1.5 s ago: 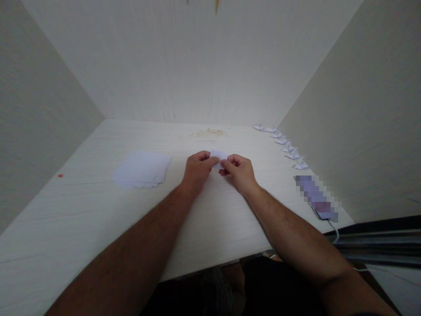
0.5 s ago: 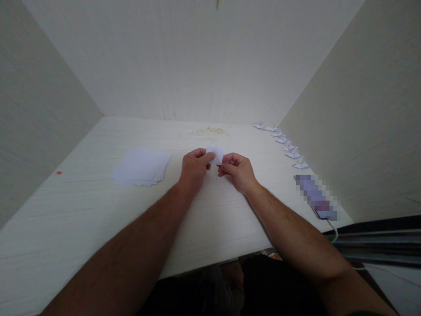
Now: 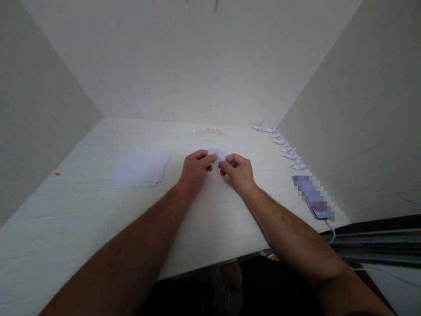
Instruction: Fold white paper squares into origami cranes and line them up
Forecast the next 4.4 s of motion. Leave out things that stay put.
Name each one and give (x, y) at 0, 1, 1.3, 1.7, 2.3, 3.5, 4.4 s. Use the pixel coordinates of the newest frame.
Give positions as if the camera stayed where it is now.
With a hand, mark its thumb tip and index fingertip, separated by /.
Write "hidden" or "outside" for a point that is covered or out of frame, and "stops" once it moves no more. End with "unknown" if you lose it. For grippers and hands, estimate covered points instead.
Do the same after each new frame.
partly folded white origami paper: (217, 155) (222, 161) (222, 163) (224, 166) (216, 157) (218, 160) (215, 157)
left hand: (218, 157)/(214, 160) (224, 163)/(219, 167) (225, 164)/(221, 167) (224, 165)/(220, 169) (218, 158)/(213, 163) (220, 159)/(214, 165) (219, 161)/(212, 153)
right hand: (218, 161)/(223, 165) (221, 161)/(225, 162) (224, 161)/(227, 164) (227, 156)/(229, 166) (216, 161)/(223, 170) (217, 167)/(222, 175) (217, 164)/(220, 159)

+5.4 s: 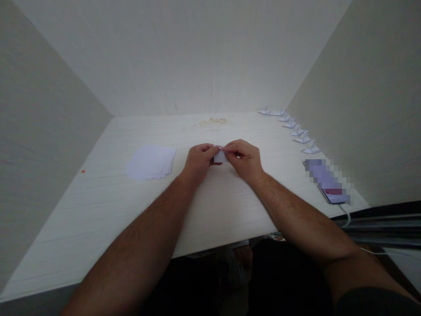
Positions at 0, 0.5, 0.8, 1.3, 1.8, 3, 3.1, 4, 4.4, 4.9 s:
right hand: (227, 151)/(221, 152) (228, 154)/(222, 155) (227, 153)/(220, 156) (225, 148)/(226, 150) (225, 150)/(226, 153) (222, 152)/(225, 157) (222, 152)/(225, 158) (224, 153)/(226, 158) stops

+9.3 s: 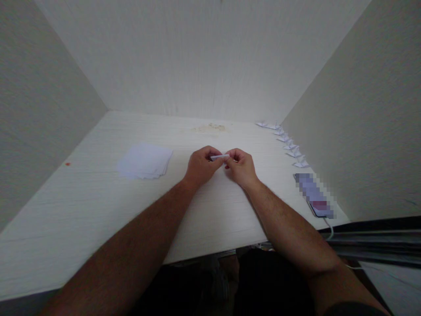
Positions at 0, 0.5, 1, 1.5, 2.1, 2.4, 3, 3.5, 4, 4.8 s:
left hand: (226, 157)/(221, 158) (228, 157)/(220, 159) (224, 157)/(222, 155) (224, 157)/(220, 156) (227, 156)/(223, 155) (226, 157)/(222, 158) (222, 154)/(222, 155) (216, 157)/(214, 146) (219, 157)/(215, 152) (222, 160)/(218, 156)

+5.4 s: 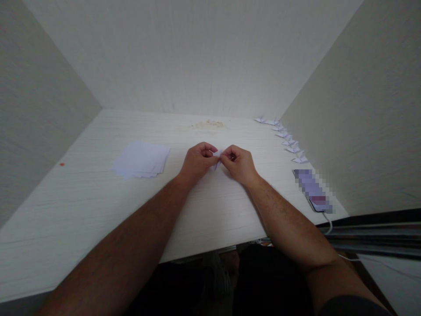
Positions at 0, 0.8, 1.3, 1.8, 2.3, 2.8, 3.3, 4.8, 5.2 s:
partly folded white origami paper: (217, 157) (216, 150) (214, 151) (213, 150) (211, 148) (211, 148) (210, 151) (213, 152) (218, 151)
left hand: (221, 159)/(216, 153) (216, 154)/(211, 144) (215, 151)/(207, 144) (215, 151)/(206, 145) (213, 149)/(203, 144) (217, 150)/(207, 143) (217, 154)/(209, 143) (219, 148)/(212, 143) (221, 151)/(215, 153)

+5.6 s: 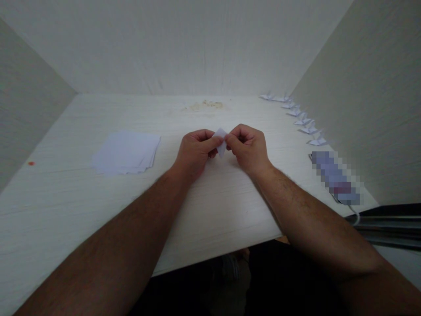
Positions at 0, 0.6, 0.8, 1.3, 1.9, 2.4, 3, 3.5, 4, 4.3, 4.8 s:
left hand: (225, 139)/(218, 144) (232, 147)/(224, 154) (231, 147)/(224, 155) (223, 139)/(216, 134) (222, 142)/(218, 139) (219, 142)/(218, 139) (222, 138)/(220, 136) (223, 137)/(218, 136) (223, 139)/(219, 139) stops
right hand: (225, 135)/(231, 145) (231, 130)/(234, 139) (231, 129)/(234, 138) (225, 134)/(229, 143) (225, 141)/(224, 137) (225, 141)/(225, 140) (229, 138)/(225, 140) (224, 132)/(225, 134) (224, 134)/(226, 137) (223, 135)/(225, 139) (222, 136)/(224, 140)

